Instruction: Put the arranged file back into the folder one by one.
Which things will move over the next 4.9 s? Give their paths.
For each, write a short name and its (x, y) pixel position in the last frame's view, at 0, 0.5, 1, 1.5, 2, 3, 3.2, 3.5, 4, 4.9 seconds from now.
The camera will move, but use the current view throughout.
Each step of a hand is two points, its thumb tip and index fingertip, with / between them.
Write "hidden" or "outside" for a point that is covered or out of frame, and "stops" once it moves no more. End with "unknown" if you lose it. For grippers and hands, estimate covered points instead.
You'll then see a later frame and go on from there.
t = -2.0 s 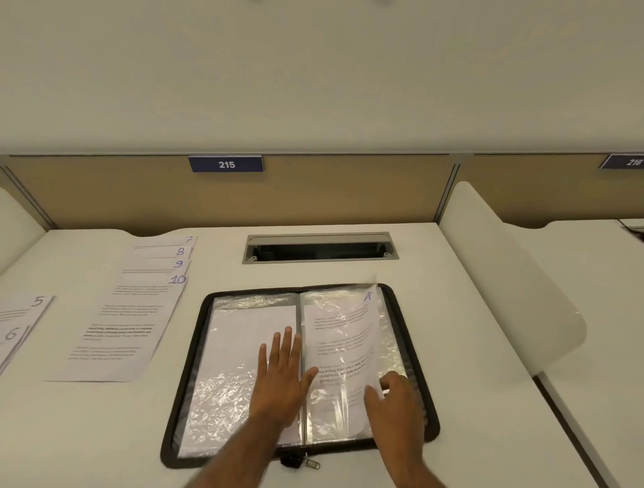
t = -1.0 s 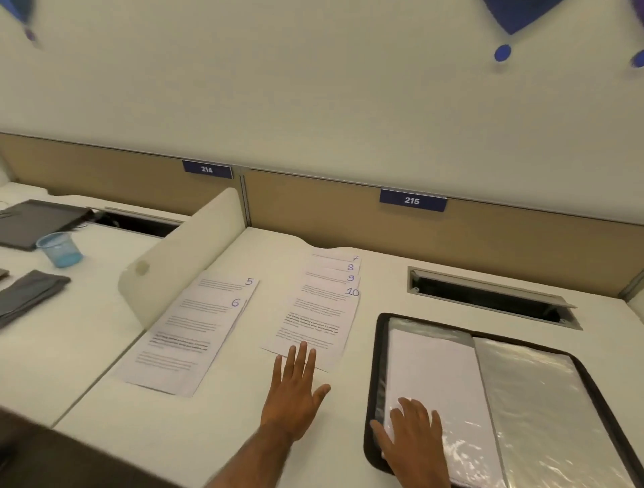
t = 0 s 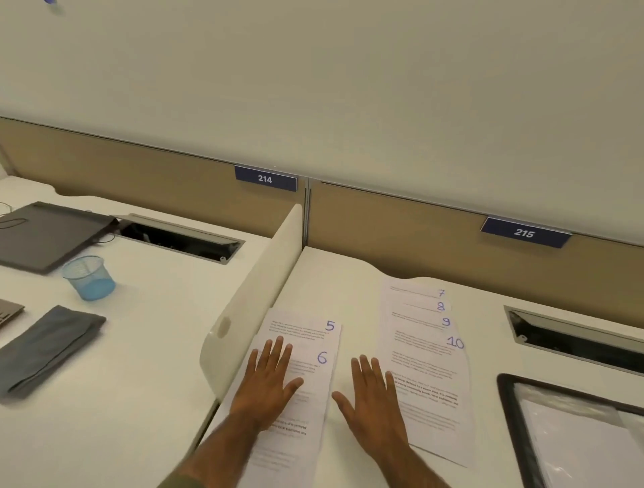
printed sheet numbered 5: (300, 332) (300, 332) (300, 332) (298, 333) (299, 333) (318, 340) (344, 363) (399, 360) (475, 395) (629, 469)
left hand: (294, 378)/(282, 350) (297, 374)/(287, 347) (296, 375)/(286, 343) (296, 373)/(286, 342) (298, 374)/(288, 342) (293, 371)/(285, 342) (295, 372)/(286, 345) (317, 352)/(315, 341) (429, 363)/(434, 372) (621, 456)/(631, 463)
right hand: (335, 391)/(352, 377) (318, 341)/(337, 319) (313, 341)/(334, 317) (318, 323)/(341, 309) (318, 328)/(335, 327) (340, 365)/(345, 369) (376, 362)/(378, 368) (442, 364)/(436, 371) (542, 404)/(535, 404) outside

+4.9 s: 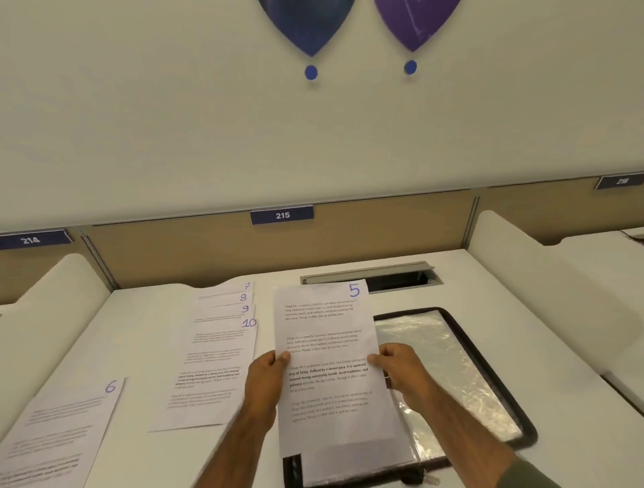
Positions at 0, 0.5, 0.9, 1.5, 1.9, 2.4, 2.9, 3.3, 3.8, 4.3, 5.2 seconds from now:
printed sheet numbered 5: (330, 362) (372, 356) (412, 325) (414, 269) (405, 256) (402, 256) (399, 251) (392, 260) (404, 268) (401, 278) (401, 298)
clear plastic sleeve: (443, 367) (443, 367) (443, 367) (443, 367) (443, 367) (443, 367) (433, 367) (430, 369) (430, 370) (427, 377) (425, 385)
left hand: (286, 357)/(296, 358) (327, 353)/(336, 355) (372, 326)/(380, 329) (384, 322)/(386, 319) (402, 326)/(397, 317) (394, 323)/(397, 322) (400, 321)/(402, 325) (402, 318)/(402, 322) (399, 312)/(399, 313) (386, 315)/(387, 313) (376, 308)/(366, 295)
right hand: (369, 359)/(370, 364) (412, 348)/(413, 351) (444, 319)/(445, 320) (443, 276)/(441, 275) (431, 266)/(431, 265) (429, 265)/(429, 265) (422, 264)/(420, 262) (415, 271)/(415, 270) (429, 274)/(429, 273) (425, 279)/(424, 279) (423, 292)/(423, 293)

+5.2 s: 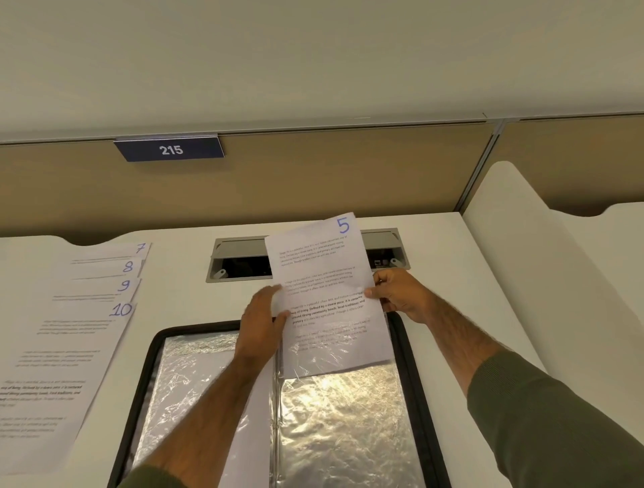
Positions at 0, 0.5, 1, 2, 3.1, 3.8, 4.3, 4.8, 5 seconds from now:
printed sheet numbered 5: (328, 299) (330, 331) (340, 367) (346, 406) (345, 419) (351, 427) (316, 416) (237, 432) (231, 414)
clear plastic sleeve: (345, 413) (345, 413) (345, 413) (345, 413) (345, 413) (351, 420) (314, 417) (235, 430) (231, 409)
left hand: (288, 311)/(279, 288) (284, 295)/(276, 275) (291, 301)/(297, 271) (304, 336)/(318, 326) (312, 351)/(306, 318) (341, 442)/(313, 393) (211, 478)/(196, 421) outside outside
right hand: (364, 293)/(365, 292) (361, 285)/(363, 276) (369, 306)/(360, 280) (372, 327)/(364, 324) (375, 338)/(372, 326) outside outside outside outside

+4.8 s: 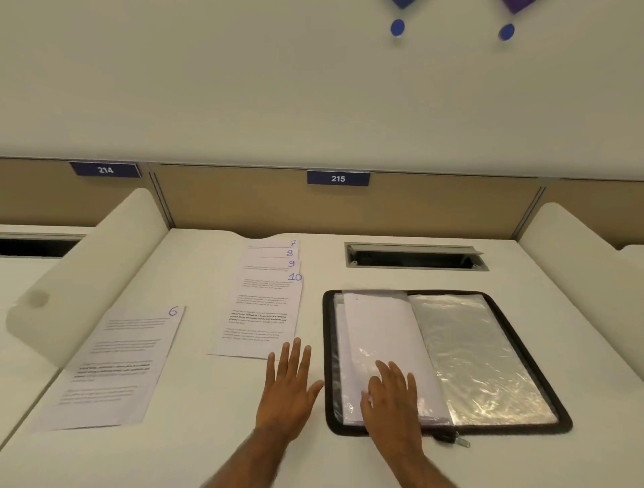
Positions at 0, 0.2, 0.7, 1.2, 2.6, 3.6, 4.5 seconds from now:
printed sheet numbered 5: (387, 357) (376, 345) stops
printed sheet numbered 6: (116, 364) (116, 364) (116, 364) (116, 364) (123, 363) (134, 351) (226, 329)
clear plastic sleeve: (387, 354) (376, 341) stops
left hand: (317, 380)/(303, 355) (294, 383)/(278, 358) (189, 373)/(173, 352) (121, 360)/(117, 338) (114, 358)/(112, 332) (96, 327)/(95, 315) (188, 320)/(196, 321)
right hand: (366, 392)/(370, 402) (334, 396)/(347, 412) (244, 378)/(262, 347) (159, 356)/(190, 342) (128, 335)/(157, 300) (163, 341)/(160, 345) (254, 319)/(257, 326)

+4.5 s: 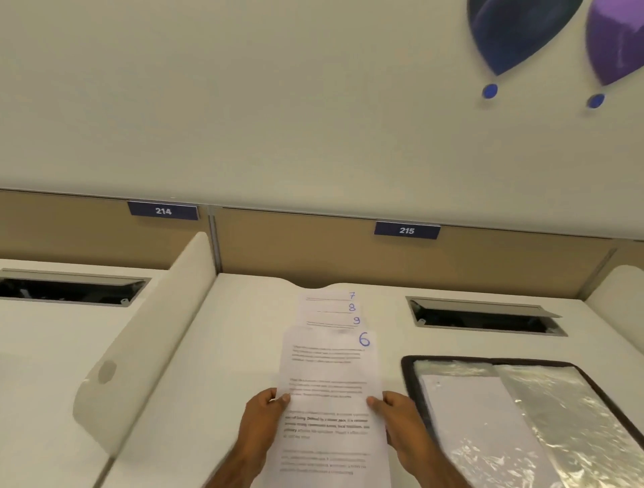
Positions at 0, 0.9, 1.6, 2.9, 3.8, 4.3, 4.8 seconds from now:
printed sheet numbered 6: (329, 413) (541, 443) (587, 368) (552, 299) (557, 299) (573, 297) (563, 295)
clear plastic sleeve: (574, 428) (574, 428) (574, 428) (587, 430) (588, 429) (596, 433) (594, 426)
left hand: (289, 401)/(297, 402) (480, 419)/(487, 423) (533, 357)/(541, 360) (537, 379)/(545, 379) (544, 377)/(550, 374) (550, 372)/(553, 371) (557, 369)/(560, 372)
right hand: (368, 403)/(368, 411) (574, 443)/(564, 438) (610, 368)/(609, 369) (574, 316)/(570, 316) (579, 317)/(573, 316) (591, 315)/(589, 312) (581, 313)/(577, 310)

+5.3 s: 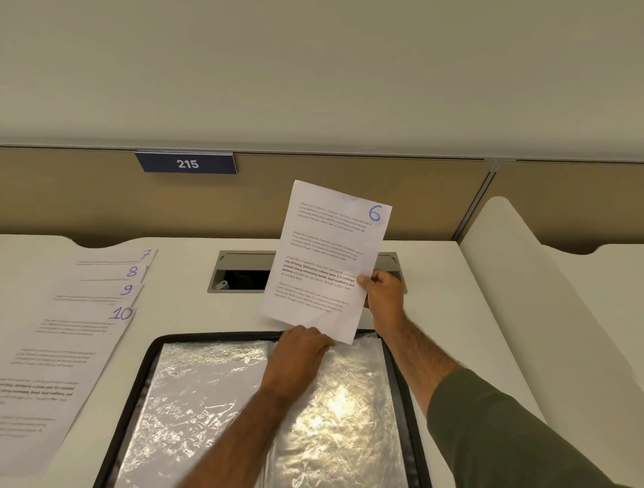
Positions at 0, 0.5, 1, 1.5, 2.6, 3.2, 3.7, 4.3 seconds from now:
printed sheet numbered 6: (327, 261) (326, 261) (332, 276) (326, 283) (320, 310) (326, 297) (330, 323) (330, 340)
left hand: (328, 342)/(336, 341) (326, 336)/(334, 333) (301, 339)/(306, 340) (297, 337)/(301, 337) (273, 300)/(256, 282) (340, 332)/(342, 325) (300, 304)/(285, 283) (287, 309)/(284, 295)
right hand: (359, 280)/(358, 281) (363, 275)/(361, 277) (372, 283)/(371, 287) (364, 287)/(362, 284) (359, 311)/(357, 308) (360, 299)/(363, 302) (365, 319)/(367, 320) (367, 296)/(374, 300)

